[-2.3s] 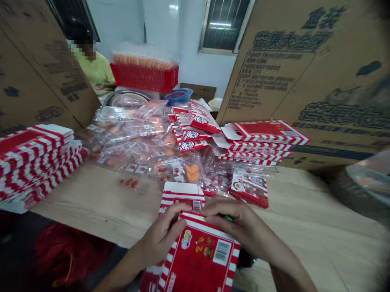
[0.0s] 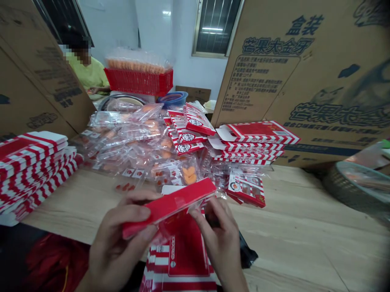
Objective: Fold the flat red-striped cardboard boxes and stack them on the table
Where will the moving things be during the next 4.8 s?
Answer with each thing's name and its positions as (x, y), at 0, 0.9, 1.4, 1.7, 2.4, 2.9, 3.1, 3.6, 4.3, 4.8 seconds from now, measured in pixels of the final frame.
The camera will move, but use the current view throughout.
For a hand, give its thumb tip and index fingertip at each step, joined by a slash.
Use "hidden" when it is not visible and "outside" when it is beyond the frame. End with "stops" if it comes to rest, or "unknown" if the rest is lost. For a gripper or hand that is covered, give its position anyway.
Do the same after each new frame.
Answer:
red-striped cardboard box: (172, 211) (254, 129) stops
red-striped cardboard box: (185, 247) (185, 247) (176, 244) (176, 245) (183, 242) (184, 249) (181, 253) (185, 257) (187, 262) (188, 264)
left hand: (149, 224)/(146, 218) (185, 205)/(183, 205) (187, 195)/(173, 205) (193, 194)/(179, 202) (177, 215)/(172, 191) (173, 205)/(177, 211) (169, 204)/(176, 210) (171, 208)/(175, 214) (173, 212)/(175, 216) (176, 216)/(181, 203)

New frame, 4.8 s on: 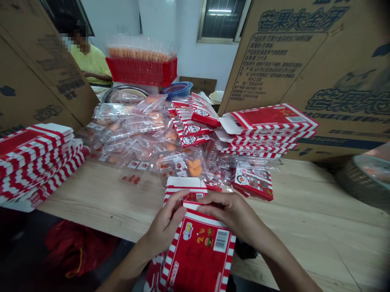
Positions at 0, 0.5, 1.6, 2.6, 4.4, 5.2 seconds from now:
red-striped cardboard box: (198, 253) (197, 254) (191, 250) (159, 195) (97, 203) (97, 204)
left hand: (183, 206)/(188, 194) (180, 208)/(190, 209) (175, 203)/(179, 204) (157, 214)/(155, 218) (81, 172)/(78, 172) (192, 189)/(190, 186)
right hand: (200, 207)/(194, 207) (214, 213)/(202, 208) (222, 219)/(219, 219) (268, 246)/(273, 256) (201, 221)/(212, 206) (210, 222)/(208, 210)

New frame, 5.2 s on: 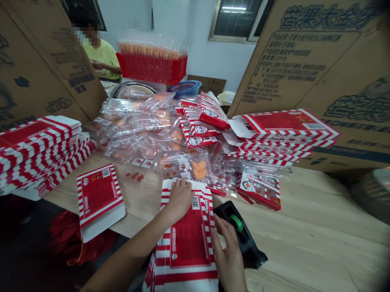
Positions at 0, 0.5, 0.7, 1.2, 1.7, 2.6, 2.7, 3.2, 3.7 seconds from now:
red-striped cardboard box: (189, 235) (186, 243) (184, 244) (195, 233) (200, 248) (201, 260) (201, 258) (204, 261) (200, 259)
left hand: (195, 191)/(193, 188) (215, 201)/(201, 210) (214, 198)/(202, 207) (188, 207)/(188, 189) (188, 204)/(189, 193) (189, 211)/(197, 208) (191, 213)/(197, 208) (190, 216)/(197, 207) (182, 211)/(189, 208)
right hand: (212, 228)/(211, 214) (211, 224)/(191, 221) (201, 231)/(190, 220) (212, 217)/(215, 203) (234, 206)/(225, 204) (215, 210)/(217, 214) (211, 212)/(212, 212) (217, 218)/(204, 213) (227, 236)/(212, 214)

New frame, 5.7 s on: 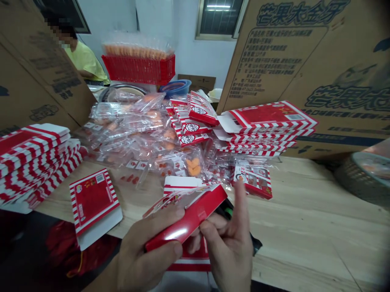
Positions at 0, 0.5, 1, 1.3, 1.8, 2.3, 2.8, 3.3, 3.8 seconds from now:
red-striped cardboard box: (186, 217) (171, 213) (88, 204) stops
red-striped cardboard box: (188, 253) (188, 253) (188, 253) (188, 253) (188, 237) (178, 245) (191, 228) (193, 239) (190, 248)
left hand: (176, 246)/(180, 216) (137, 233)/(134, 229) (76, 175)/(61, 184) (146, 177)/(150, 177) (197, 187)/(185, 200) (207, 195)/(192, 201) (187, 202)/(175, 179) (181, 200)/(184, 197) (181, 201)/(189, 200)
right hand: (205, 217)/(229, 182) (202, 208)/(203, 181) (199, 221)/(207, 207) (201, 221)/(209, 209) (210, 225)/(211, 210) (195, 219)/(185, 214) (201, 219)/(199, 211) (226, 202)/(217, 202) (214, 203)/(222, 211)

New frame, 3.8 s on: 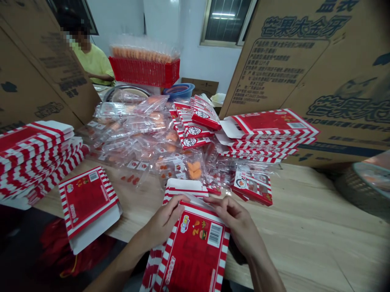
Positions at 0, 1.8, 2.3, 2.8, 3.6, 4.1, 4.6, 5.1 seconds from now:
red-striped cardboard box: (194, 250) (191, 243) (142, 185) (189, 219) (89, 202) (84, 199) stops
red-striped cardboard box: (183, 187) (183, 187) (183, 187) (183, 187) (183, 187) (183, 187) (189, 239) (184, 247)
left hand: (181, 204)/(189, 202) (170, 201)/(164, 193) (118, 188)/(97, 178) (177, 240)/(181, 212) (63, 173)/(51, 160) (107, 170)/(105, 163) (198, 185)/(194, 189) (215, 205)/(195, 210)
right hand: (215, 207)/(221, 215) (248, 240)/(249, 250) (267, 251)/(269, 257) (207, 216)/(211, 213) (207, 206)/(203, 197) (195, 223)/(209, 210) (207, 228)/(218, 209) (200, 239)/(189, 227)

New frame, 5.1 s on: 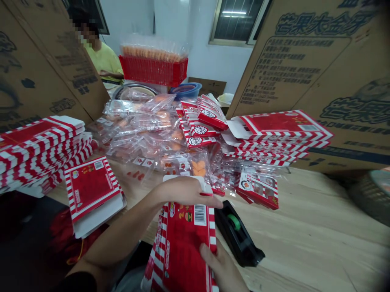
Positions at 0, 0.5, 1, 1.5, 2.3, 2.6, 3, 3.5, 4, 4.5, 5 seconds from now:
red-striped cardboard box: (188, 242) (190, 237) (198, 235) (198, 238) (198, 249) (200, 251) (201, 253) (202, 258) (199, 258) (170, 211) (161, 184)
left hand: (220, 204)/(199, 208) (207, 190)/(204, 183) (187, 211)/(182, 185) (185, 205)/(186, 186) (187, 205)/(194, 195) (187, 213)/(191, 195) (188, 215)/(188, 194) (187, 224)/(195, 206) (182, 214)/(191, 207) (141, 173)/(136, 168) (120, 165)/(112, 156)
right hand: (203, 236)/(192, 224) (203, 221)/(198, 216) (228, 216)/(226, 203) (232, 209)/(225, 197) (218, 205)/(220, 208) (212, 203)/(215, 208) (210, 207)/(206, 212) (220, 215)/(211, 215) (229, 229)/(225, 223) (257, 241)/(256, 245) (265, 259)/(270, 267)

